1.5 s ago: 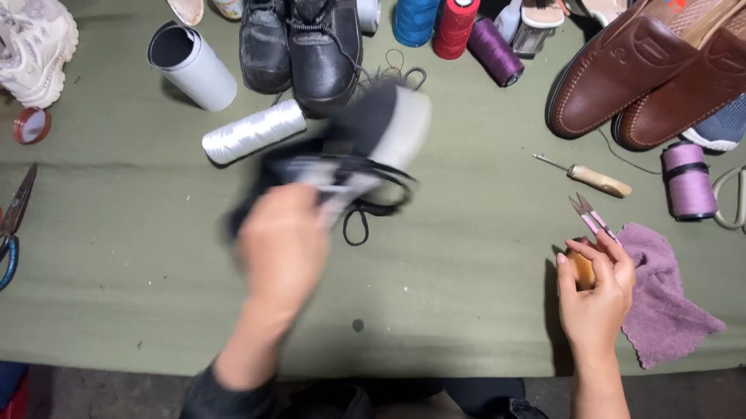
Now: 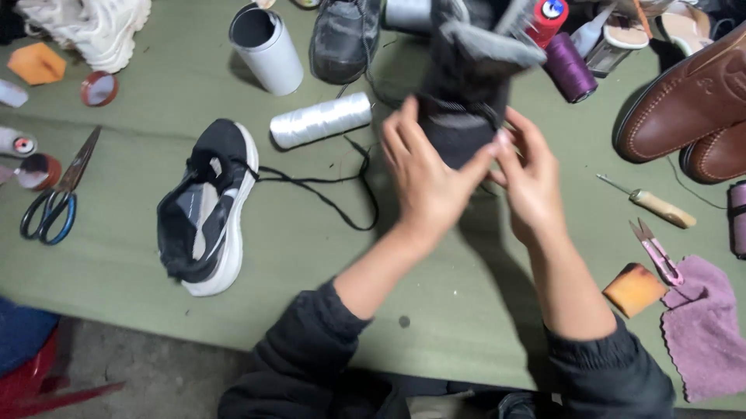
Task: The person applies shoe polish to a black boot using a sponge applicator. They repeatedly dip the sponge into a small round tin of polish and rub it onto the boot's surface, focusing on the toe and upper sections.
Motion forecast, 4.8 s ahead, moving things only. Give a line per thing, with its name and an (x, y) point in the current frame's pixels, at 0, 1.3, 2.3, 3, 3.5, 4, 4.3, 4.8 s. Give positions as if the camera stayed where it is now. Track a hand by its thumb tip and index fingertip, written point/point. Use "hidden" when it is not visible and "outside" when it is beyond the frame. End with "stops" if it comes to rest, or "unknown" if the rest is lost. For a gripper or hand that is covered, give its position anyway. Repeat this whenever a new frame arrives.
black leather work boot: (469, 87) (491, 150) (492, 164) (492, 164) (492, 164) (493, 135) (490, 141) (490, 141)
small round shoe polish tin: (38, 172) (38, 172) (38, 172) (40, 163) (148, 94) (438, 217) (432, 226) (426, 217)
orange polish-stained sponge: (634, 289) (626, 306) hidden (638, 287) (638, 287) (638, 287) (638, 287) (618, 283)
left hand: (493, 144)/(411, 101) (496, 217)/(446, 172) (61, 169)/outside (60, 159)/outside (193, 115)/(110, 96) (458, 243)/(413, 191) (444, 246)/(406, 207) (432, 236)/(398, 191)
right hand: (500, 138)/(502, 113) (612, 299)/(657, 289) unknown

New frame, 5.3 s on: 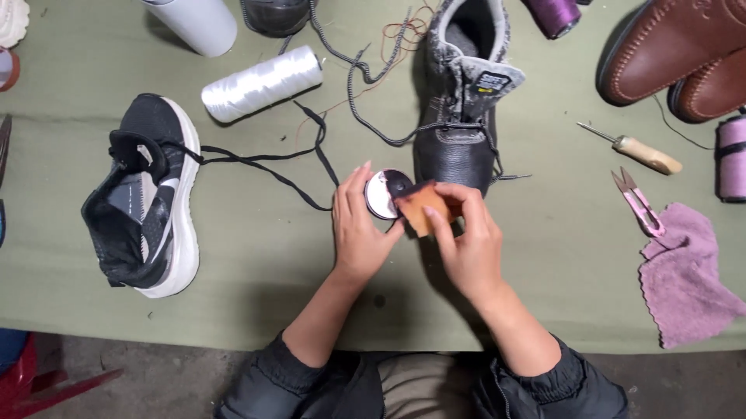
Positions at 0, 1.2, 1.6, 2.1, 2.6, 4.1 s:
small round shoe polish tin: (389, 193) (407, 233) (401, 228) (404, 232) (403, 236) (403, 225)
orange polish-stained sponge: (424, 208) (443, 229) (430, 230) (427, 226) stops
left hand: (401, 219)/(367, 165) (424, 271)/(382, 195) (416, 262)/(382, 198) (416, 266)/(386, 205) (414, 270)/(383, 207) (416, 254)/(377, 193)
right hand: (429, 207)/(441, 192) (428, 236)/(432, 227) (418, 242)/(418, 234) (422, 233)/(420, 229) (429, 235)/(426, 236) (427, 243)/(428, 244)

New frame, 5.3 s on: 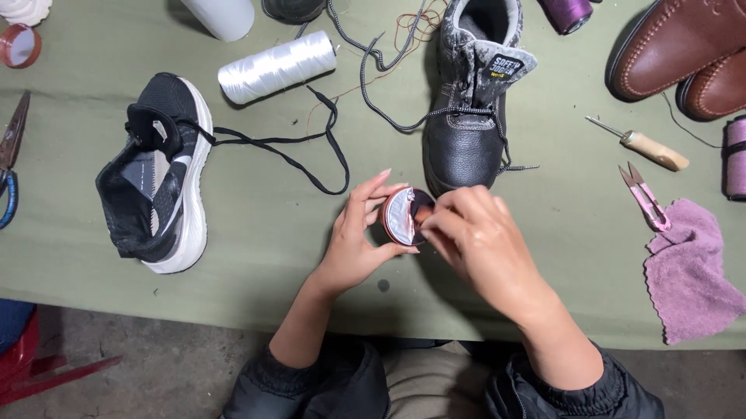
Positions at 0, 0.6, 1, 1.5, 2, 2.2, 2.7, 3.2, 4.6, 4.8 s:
small round shoe polish tin: (409, 216) (408, 217) (406, 217) (404, 217) (389, 209) (299, 151) stops
orange polish-stained sponge: (427, 216) (434, 211) (432, 214) (426, 219) (539, 203) (558, 207) (553, 206) (552, 208) (558, 178) (544, 173)
left hand: (418, 250)/(384, 171) (420, 251)/(383, 170) (417, 252)/(381, 171) (414, 251)/(379, 172) (397, 244)/(374, 169) (347, 206)/(317, 152) (324, 153)/(312, 153) (397, 251)/(356, 152) (410, 145)/(410, 114) (374, 133)/(376, 98)
right hand: (429, 231)/(433, 232) (439, 225)/(440, 224) (436, 228)/(438, 229) (426, 235)/(427, 233) (552, 195)/(546, 186) (577, 195)/(561, 186) (579, 199)/(557, 184) (580, 199)/(547, 184) (591, 169)/(553, 150) (573, 160)/(533, 152)

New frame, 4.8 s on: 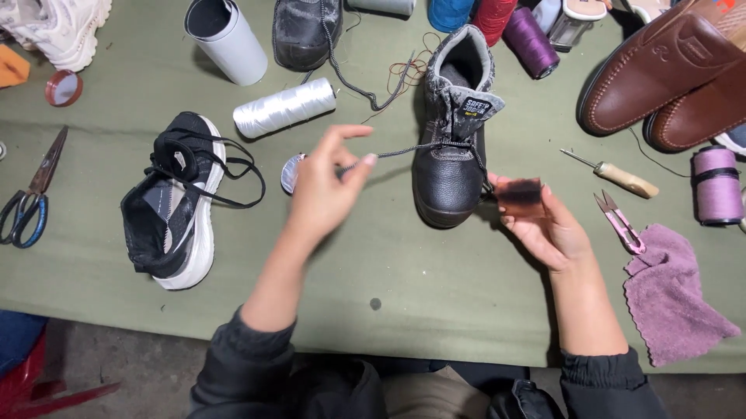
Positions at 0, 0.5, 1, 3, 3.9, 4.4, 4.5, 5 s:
orange polish-stained sponge: (521, 198) (543, 219) (497, 234) hidden (525, 194) (520, 197) stops
left hand: (366, 161)/(367, 132) (303, 167)/(317, 157) (435, 230)/(424, 166) (341, 177)/(334, 154) (408, 177)/(395, 181) (406, 173)/(395, 167) (396, 178)/(383, 171) (415, 170)/(412, 177)
right hand: (545, 186)/(510, 179) (561, 215)/(520, 208) (514, 227)/(487, 223) unknown

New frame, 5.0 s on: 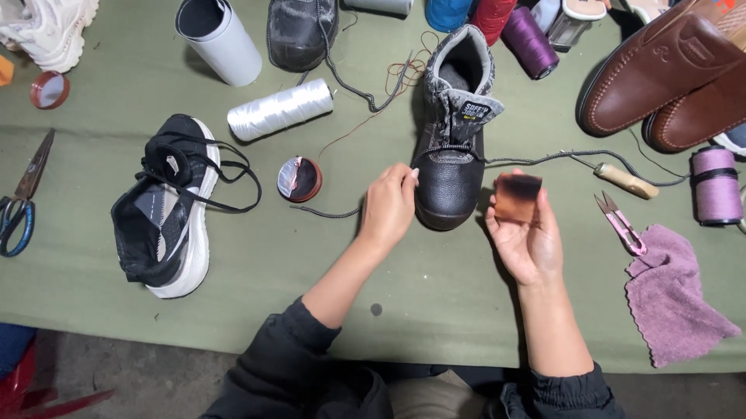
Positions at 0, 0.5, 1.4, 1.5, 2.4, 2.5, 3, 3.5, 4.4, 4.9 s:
black leather work boot: (452, 127) (463, 130) (462, 121) (464, 118) (469, 135) (467, 140) (466, 146) (464, 142) (457, 144) (453, 146)
orange polish-stained sponge: (518, 198) (527, 195) (530, 195) (534, 200) (494, 202) (492, 208) (490, 214) (489, 221) (475, 205) (478, 210)
left hand: (414, 172)/(411, 179) (440, 146)/(420, 161) (449, 158)/(440, 147) (450, 169)/(436, 142) (481, 174)/(448, 149) (480, 175)/(445, 151) (467, 174)/(444, 144) (468, 172)/(444, 148) (453, 162)/(441, 109) (455, 160)/(439, 107)
right hand: (543, 190)/(516, 173) (548, 187)/(523, 172) (562, 189)/(529, 157) (569, 194)/(537, 158) (483, 207)/(494, 190) (478, 210)/(489, 192) (477, 220)/(482, 200) (475, 225)/(485, 208) (467, 220)/(467, 199) (471, 224)/(470, 206)

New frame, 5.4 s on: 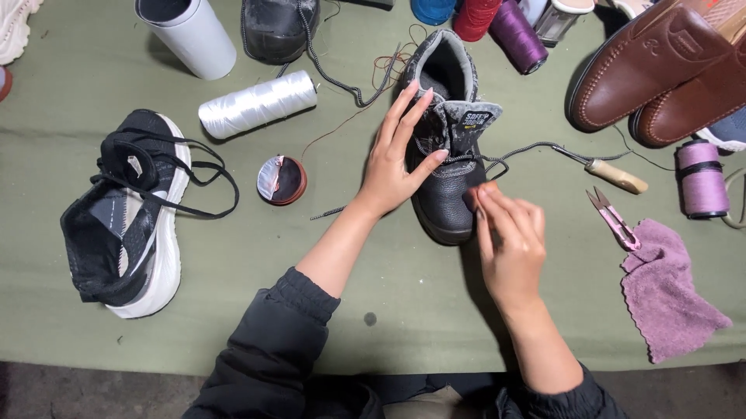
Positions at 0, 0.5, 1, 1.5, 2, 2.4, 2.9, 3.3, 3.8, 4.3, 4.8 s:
orange polish-stained sponge: (483, 197) (477, 192) (463, 192) (464, 200) (472, 203) (471, 191) (465, 198) (484, 184) (479, 198) (486, 199) (493, 205)
left hand: (448, 151)/(431, 93) (443, 148)/(428, 95) (444, 149)/(430, 94) (444, 150)/(429, 95) (450, 158)/(430, 96) (455, 161)/(430, 95) (455, 160)/(431, 94) (454, 161)/(430, 94) (454, 166)/(428, 96) (310, 209)/(261, 164) (454, 255)/(424, 207)
right hand: (476, 211)/(475, 195) (468, 208)/(465, 191) (454, 210)/(454, 192) (454, 217)/(451, 200) (465, 221)/(460, 205) (462, 207)/(458, 191) (458, 214)/(452, 197) (475, 198)/(470, 187) (474, 211)/(472, 197) (482, 210)/(485, 191) (489, 216)/(496, 193)

